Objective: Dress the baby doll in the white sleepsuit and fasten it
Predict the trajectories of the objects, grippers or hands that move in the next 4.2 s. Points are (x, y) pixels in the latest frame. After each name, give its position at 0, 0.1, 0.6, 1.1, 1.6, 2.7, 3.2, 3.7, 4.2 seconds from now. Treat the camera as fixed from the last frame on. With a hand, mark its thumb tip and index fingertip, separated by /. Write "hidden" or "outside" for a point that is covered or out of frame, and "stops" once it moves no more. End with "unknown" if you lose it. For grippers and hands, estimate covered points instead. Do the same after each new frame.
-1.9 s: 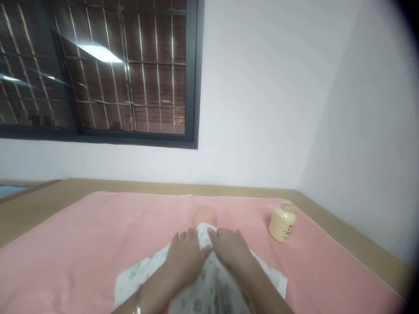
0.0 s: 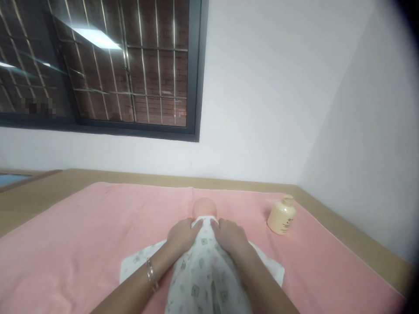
left hand: (201, 218)/(196, 229) (201, 218)/(195, 229) (193, 237)/(196, 231) (197, 245)/(202, 230) (198, 243)/(202, 231) (200, 241)/(199, 234) (202, 219)/(196, 225) stops

